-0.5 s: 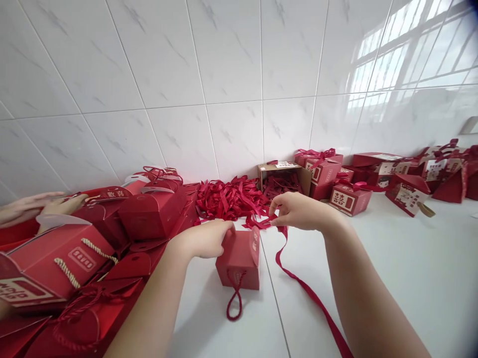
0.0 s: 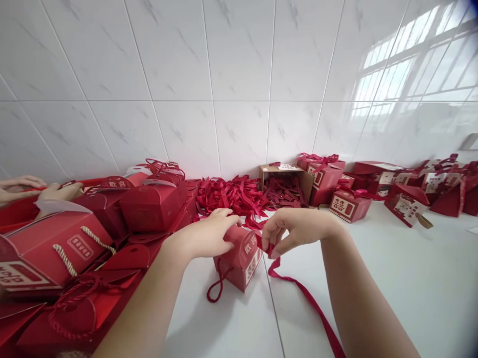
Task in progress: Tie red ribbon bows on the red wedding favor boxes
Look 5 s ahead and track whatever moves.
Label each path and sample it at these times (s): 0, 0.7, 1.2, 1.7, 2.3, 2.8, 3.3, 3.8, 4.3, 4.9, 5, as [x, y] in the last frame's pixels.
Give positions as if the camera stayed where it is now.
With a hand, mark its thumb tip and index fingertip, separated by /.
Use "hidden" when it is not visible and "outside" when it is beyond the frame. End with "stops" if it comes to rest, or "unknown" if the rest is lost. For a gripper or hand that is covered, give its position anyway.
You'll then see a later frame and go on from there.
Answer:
red favor box with red cord handle: [239, 258] [236, 260] [236, 260] [237, 262] [243, 256] [260, 269] [250, 270] [245, 289] [247, 283] [239, 307] [240, 304]
red satin ribbon: [291, 279] [282, 283] [281, 282] [281, 281] [272, 252] [286, 259] [277, 258] [275, 255] [274, 248] [276, 258] [277, 257]
left hand: [229, 245]/[241, 229] [231, 246]/[242, 232] [230, 242]/[246, 237] [243, 234]/[247, 245] [231, 185]/[231, 191] [239, 205]/[233, 196] [238, 232]/[233, 227] [233, 232]/[235, 230] [245, 237]/[240, 226] [245, 251]/[240, 237] [244, 250]/[239, 235]
right hand: [275, 259]/[265, 256] [278, 266]/[262, 257] [274, 257]/[258, 246] [271, 253]/[256, 245] [247, 223]/[243, 220] [302, 181]/[300, 191] [321, 296]/[318, 293] [319, 289]/[316, 288] [326, 286]/[322, 283] [331, 287]/[331, 289] [334, 285]/[333, 290]

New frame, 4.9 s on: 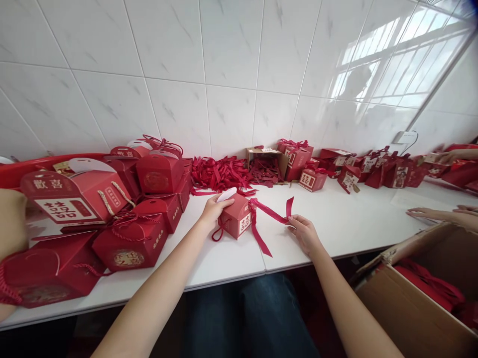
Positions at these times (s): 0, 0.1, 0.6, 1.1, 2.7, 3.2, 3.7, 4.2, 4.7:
red satin ribbon: [257, 207] [257, 206] [257, 208] [256, 208] [250, 217] [247, 216] [248, 215] [249, 214] [255, 217]
right hand: [289, 217]/[289, 221] [291, 216]/[291, 221] [290, 214]/[290, 222] [291, 211]/[288, 215] [221, 182]/[230, 189] [217, 191]/[222, 198] [219, 191]/[225, 197] [221, 191]/[228, 196] [223, 197]/[229, 203]

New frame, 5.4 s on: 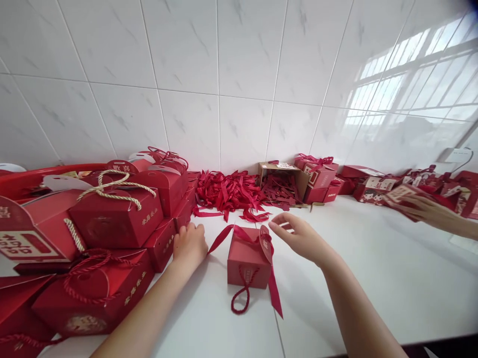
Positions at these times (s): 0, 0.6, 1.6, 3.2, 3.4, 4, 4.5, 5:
red satin ribbon: [261, 242] [269, 237] [260, 240] [257, 241] [255, 241] [280, 234] [283, 238] [287, 239]
left hand: [215, 232]/[206, 236] [231, 226]/[218, 239] [231, 226]/[225, 238] unknown
right hand: [269, 223]/[272, 227] [274, 243]/[291, 246] [266, 241]/[275, 255] [285, 254]/[287, 278] [299, 237]/[284, 246] [305, 186]/[295, 187] [303, 170]/[292, 186] [315, 156]/[301, 168]

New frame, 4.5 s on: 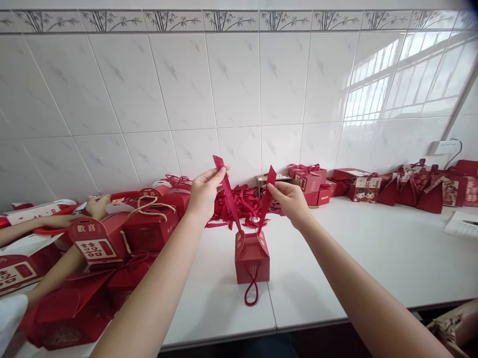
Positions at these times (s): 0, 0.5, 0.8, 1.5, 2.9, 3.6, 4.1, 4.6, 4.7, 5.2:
red favor box with red cord handle: [252, 259] [252, 259] [253, 260] [256, 278] [257, 282] [256, 276] stops
red satin ribbon: [258, 229] [260, 229] [261, 231] [263, 240] [250, 213] [255, 255] stops
left hand: [228, 168]/[229, 167] [230, 175]/[232, 175] [234, 173]/[235, 171] [242, 183]/[245, 180] [244, 207]/[246, 202] [192, 271]/[205, 266] [237, 259]/[234, 256] [245, 261]/[234, 269] [244, 261]/[228, 270] [253, 259]/[245, 247]
right hand: [266, 184]/[265, 194] [270, 175]/[267, 183] [272, 173]/[269, 178] [267, 183]/[260, 185] [266, 214]/[252, 212] [329, 247]/[327, 251] [274, 249]/[280, 257] [271, 253]/[284, 266] [274, 253]/[287, 264] [272, 245]/[282, 260]

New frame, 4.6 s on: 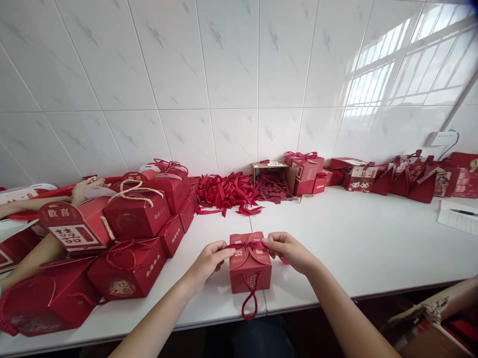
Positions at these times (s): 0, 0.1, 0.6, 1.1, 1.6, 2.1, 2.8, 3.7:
red satin ribbon: [248, 246] [247, 247] [248, 245] [252, 237] [247, 239] [240, 243] [251, 237] [254, 237]
left hand: [235, 249]/[224, 256] [235, 249]/[218, 258] [244, 247]/[236, 235] [242, 232]/[239, 222] [239, 240]/[230, 247] [246, 228]/[234, 249] [245, 243]/[249, 236] [247, 244]/[248, 244]
right hand: [263, 240]/[276, 254] [266, 240]/[279, 252] [265, 233]/[274, 248] [259, 239]/[255, 242] [251, 236]/[249, 245] [247, 243]/[242, 244] [249, 238]/[260, 256] [257, 247]/[250, 241]

